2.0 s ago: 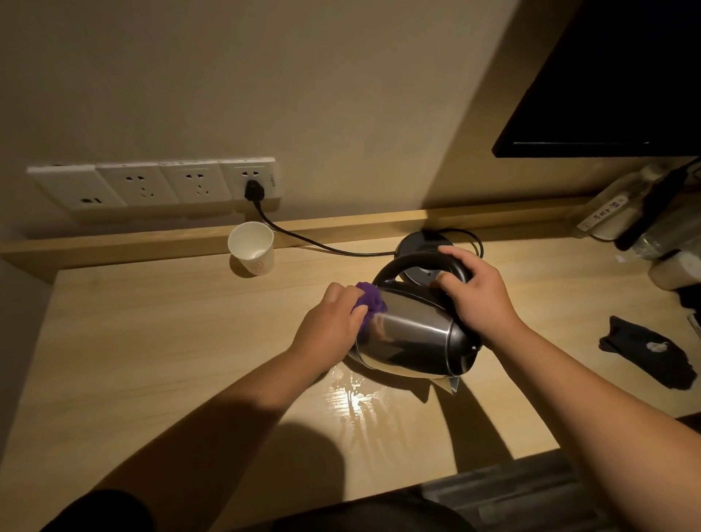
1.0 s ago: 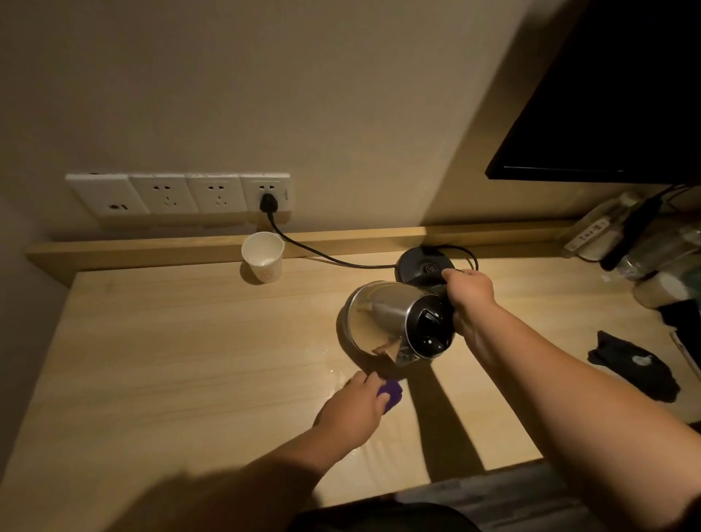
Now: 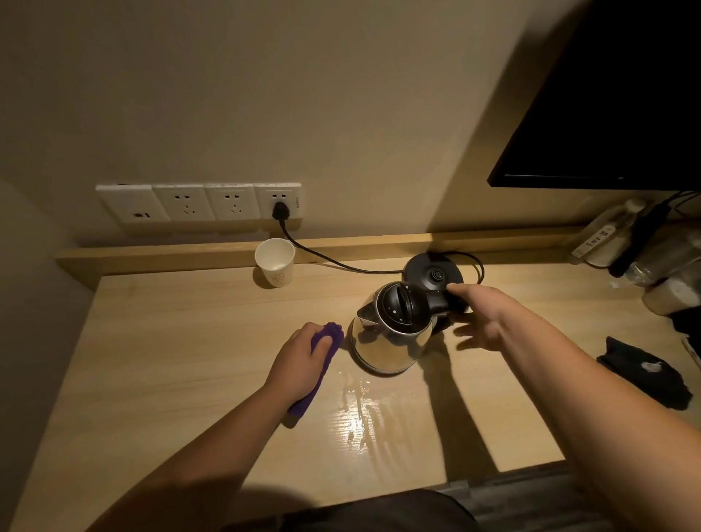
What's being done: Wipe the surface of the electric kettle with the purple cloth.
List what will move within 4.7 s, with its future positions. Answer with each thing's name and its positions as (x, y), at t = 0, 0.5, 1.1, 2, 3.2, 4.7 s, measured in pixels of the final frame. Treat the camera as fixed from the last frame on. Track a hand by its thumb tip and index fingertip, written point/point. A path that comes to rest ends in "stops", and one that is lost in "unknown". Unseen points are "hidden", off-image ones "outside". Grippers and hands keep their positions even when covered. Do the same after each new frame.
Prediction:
stainless steel electric kettle: (394, 327) (393, 325) (423, 329) (427, 323) (409, 315) (408, 303)
purple cloth: (320, 362) (324, 354) (389, 304) (428, 289) (435, 299) (406, 315)
left hand: (327, 335)/(328, 332) (329, 325)/(329, 324) (391, 292)/(388, 280) (427, 302)/(420, 294) (430, 316)/(425, 301) (401, 343)/(407, 321)
right hand: (443, 288)/(442, 305) (422, 341)/(433, 306) (460, 359)/(454, 335) (451, 353)/(446, 336) (436, 347)/(435, 338) (435, 330)/(433, 329)

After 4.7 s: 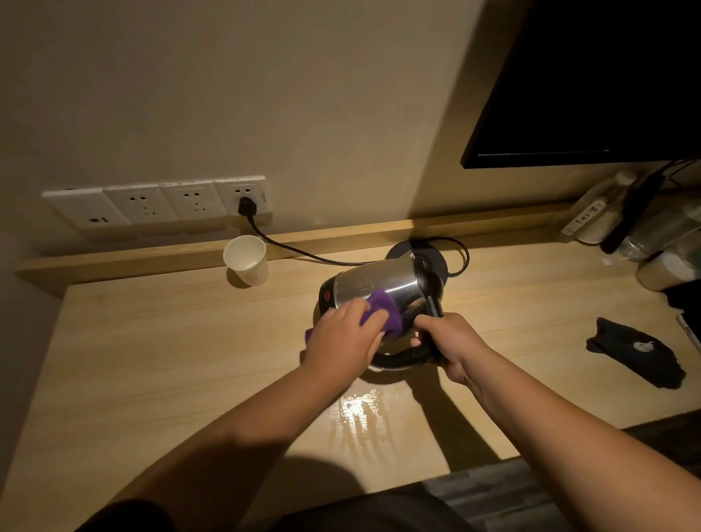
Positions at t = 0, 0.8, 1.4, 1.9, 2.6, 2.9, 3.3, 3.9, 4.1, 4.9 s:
stainless steel electric kettle: (383, 298) (374, 295) (381, 302) (384, 310) (389, 305) (388, 299) (391, 303) (397, 316) stops
purple cloth: (380, 312) (358, 326) (334, 329) (332, 285) (336, 308) (361, 338) (337, 329) (324, 311) (326, 317) (333, 304)
left hand: (376, 341)/(380, 318) (340, 367)/(361, 331) (333, 357)/(336, 326) (332, 278)/(335, 263) (334, 329)/(337, 308) (358, 372)/(366, 346) (338, 335)/(339, 317) (341, 281)/(346, 286) (342, 283)/(348, 288) (329, 308)/(332, 298)
right hand: (412, 325)/(410, 324) (402, 299)/(404, 306) (407, 316)/(412, 315) (418, 329)/(421, 323) (417, 323)/(420, 314) (417, 320)/(420, 315) (420, 325)/(423, 316) (437, 337)/(430, 320) (438, 338)/(432, 321) (426, 338)/(425, 327)

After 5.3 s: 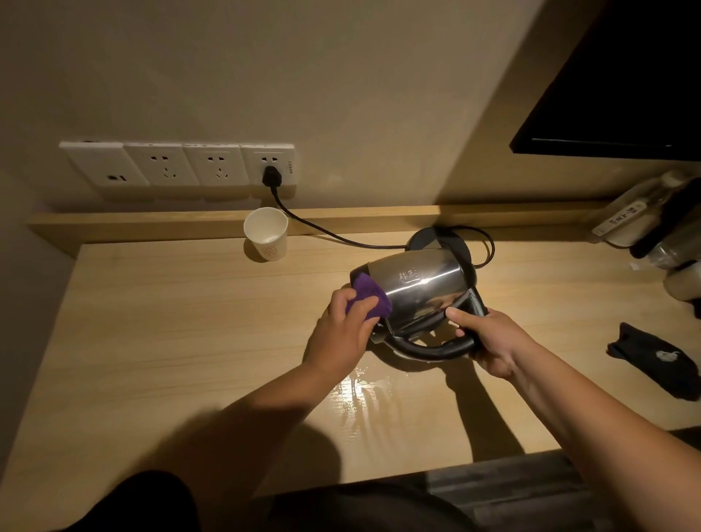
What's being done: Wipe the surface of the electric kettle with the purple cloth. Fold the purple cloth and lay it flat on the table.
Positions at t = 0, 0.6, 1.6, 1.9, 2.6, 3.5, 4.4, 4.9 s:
stainless steel electric kettle: (416, 294) (406, 296) (399, 314) (409, 315) (415, 313) (428, 299) (421, 303) (421, 303)
purple cloth: (369, 297) (332, 322) (307, 330) (407, 280) (440, 261) (389, 385) (173, 471) (236, 441)
left hand: (371, 321)/(369, 297) (332, 328)/(333, 320) (310, 303)/(310, 286) (409, 283)/(413, 266) (449, 257)/(447, 247) (414, 340)/(416, 347) (144, 470)/(158, 452) (204, 440)/(214, 426)
right hand: (446, 316)/(446, 313) (438, 315)/(442, 311) (440, 330)/(450, 302) (447, 327)/(449, 299) (455, 318)/(452, 290) (474, 310)/(463, 265) (201, 448)/(211, 448) (269, 433)/(267, 421)

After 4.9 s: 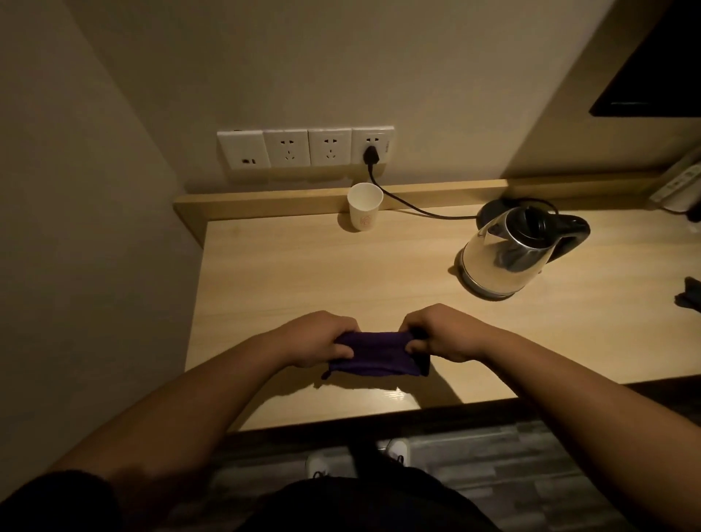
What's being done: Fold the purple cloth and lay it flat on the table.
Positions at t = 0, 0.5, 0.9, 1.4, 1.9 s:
purple cloth: (379, 353) (377, 295) (378, 346) stops
left hand: (354, 351)/(358, 343) (343, 319)/(356, 298) (352, 382)/(354, 356) (356, 399)/(353, 358) (362, 366)/(345, 387)
right hand: (406, 345)/(400, 339) (407, 309)/(399, 293) (408, 369)/(407, 363) (399, 405)/(398, 355) (404, 359)/(423, 369)

